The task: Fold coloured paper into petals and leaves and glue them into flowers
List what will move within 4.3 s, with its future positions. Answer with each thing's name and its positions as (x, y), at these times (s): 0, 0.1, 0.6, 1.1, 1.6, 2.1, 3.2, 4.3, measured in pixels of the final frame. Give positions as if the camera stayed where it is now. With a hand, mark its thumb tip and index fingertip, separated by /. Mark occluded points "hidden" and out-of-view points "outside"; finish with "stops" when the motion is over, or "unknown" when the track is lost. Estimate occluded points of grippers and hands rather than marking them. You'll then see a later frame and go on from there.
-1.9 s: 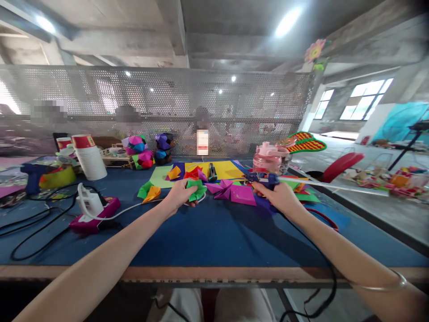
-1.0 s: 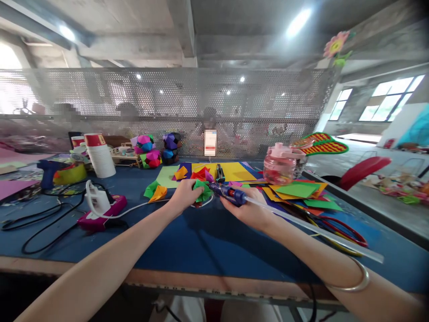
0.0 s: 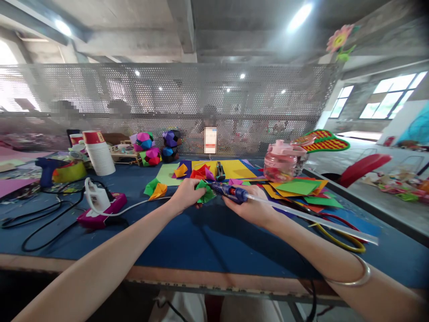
dark blue hot glue gun: (232, 192) (232, 192) (232, 192) (232, 192) (243, 186) (271, 188) stops
left hand: (206, 191)/(207, 195) (206, 191)/(207, 195) (205, 190)/(206, 193) (206, 189)/(206, 191) (202, 184)/(203, 186) (204, 186)/(205, 187) (212, 190)/(210, 190) (212, 199)/(213, 196)
right hand: (226, 196)/(229, 198) (226, 196)/(228, 198) (227, 196)/(229, 198) (227, 197)/(229, 198) (235, 191)/(237, 190) (257, 191)/(259, 192) (215, 181)/(219, 187) (214, 199)/(216, 200)

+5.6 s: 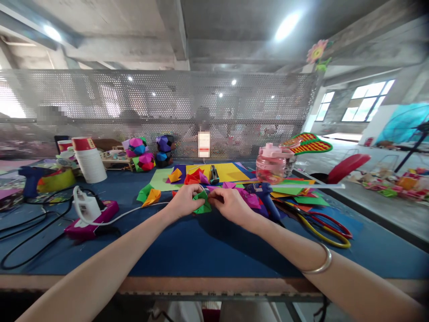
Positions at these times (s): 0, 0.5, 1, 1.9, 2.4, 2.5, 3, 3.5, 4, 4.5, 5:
left hand: (203, 202)/(204, 200) (203, 202)/(204, 200) (202, 202)/(204, 200) (204, 204)/(204, 201) (206, 205)/(206, 201) (208, 204)/(207, 201) (205, 192)/(206, 202) stops

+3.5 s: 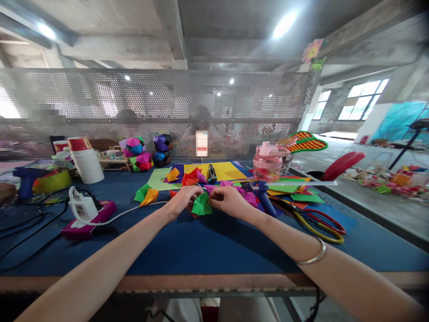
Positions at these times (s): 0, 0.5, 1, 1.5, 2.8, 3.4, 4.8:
green folded paper flower: (201, 204) (201, 204) (202, 204) (202, 205) (208, 187) (203, 197) (201, 196)
left hand: (203, 191)/(203, 201) (203, 193)/(205, 201) (203, 193)/(204, 201) (203, 193)/(205, 201) (205, 185)/(205, 177) (206, 196)/(206, 189) (203, 196)/(201, 196)
right hand: (210, 202)/(209, 204) (210, 202)/(209, 205) (210, 202)/(209, 204) (210, 203)/(209, 205) (206, 192)/(210, 198) (212, 197)/(210, 196) (262, 199)/(270, 202)

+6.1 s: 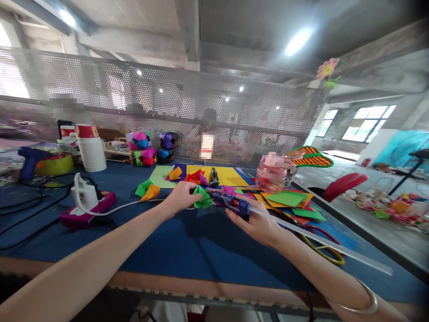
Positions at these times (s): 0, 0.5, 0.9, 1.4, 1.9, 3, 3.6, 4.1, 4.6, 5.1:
dark blue hot glue gun: (233, 203) (233, 203) (234, 204) (234, 203) (235, 204) (274, 191) (262, 199) stops
right hand: (228, 211)/(227, 206) (228, 210)/(227, 208) (229, 209)/(227, 207) (228, 210)/(227, 207) (229, 210)/(228, 207) (262, 192)/(264, 199) (251, 201)/(264, 214) (262, 318)/(253, 317) (204, 182)/(208, 188) (208, 194)/(207, 196)

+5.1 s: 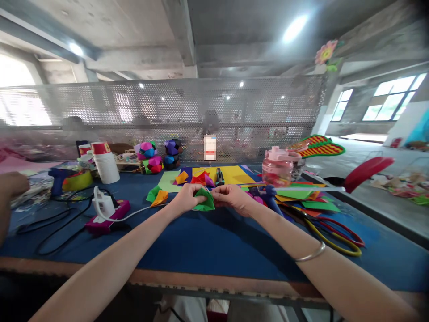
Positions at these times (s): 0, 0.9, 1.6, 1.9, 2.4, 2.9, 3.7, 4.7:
green folded paper flower: (204, 199) (203, 203) (204, 201) (206, 202) (204, 198) (201, 191) (205, 198) (211, 203)
left hand: (209, 200)/(209, 198) (202, 202)/(206, 202) (204, 200)/(206, 201) (206, 199)/(207, 201) (205, 197)/(207, 197) (203, 187)/(202, 188) (202, 199)/(204, 191) (209, 197)/(211, 196)
right hand: (211, 195)/(212, 197) (210, 201)/(212, 206) (213, 198)/(210, 202) (214, 200)/(211, 202) (212, 196)/(211, 198) (202, 199)/(206, 205) (214, 196)/(212, 197) (213, 192)/(213, 195)

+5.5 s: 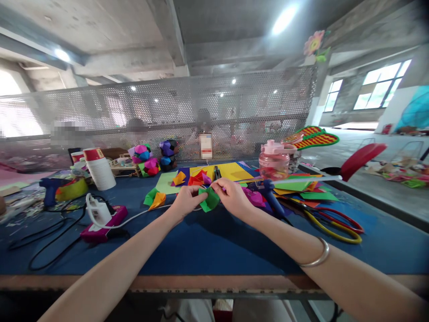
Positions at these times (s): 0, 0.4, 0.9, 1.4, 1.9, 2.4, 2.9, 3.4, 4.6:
dark blue hot glue gun: (265, 189) (265, 189) (265, 188) (248, 167) (223, 194) (224, 194) (225, 196) (225, 195) (263, 182)
green folded paper flower: (208, 199) (203, 193) (201, 192) (201, 191) (199, 192) (199, 194) (201, 195) (200, 194) (199, 191)
left hand: (210, 195)/(210, 198) (205, 193)/(204, 194) (206, 191)/(204, 191) (202, 189)/(201, 191) (197, 188)/(196, 194) (198, 190)/(195, 196) (198, 191)/(192, 197) (198, 190)/(193, 196) (198, 189)/(198, 193)
right hand: (213, 184)/(212, 191) (250, 214)/(244, 213) (256, 196)/(268, 202) (237, 176)/(238, 183) (219, 199)/(221, 193) (220, 200)/(219, 191) (220, 201)/(219, 189) (221, 201)/(221, 191) (252, 187)/(260, 194)

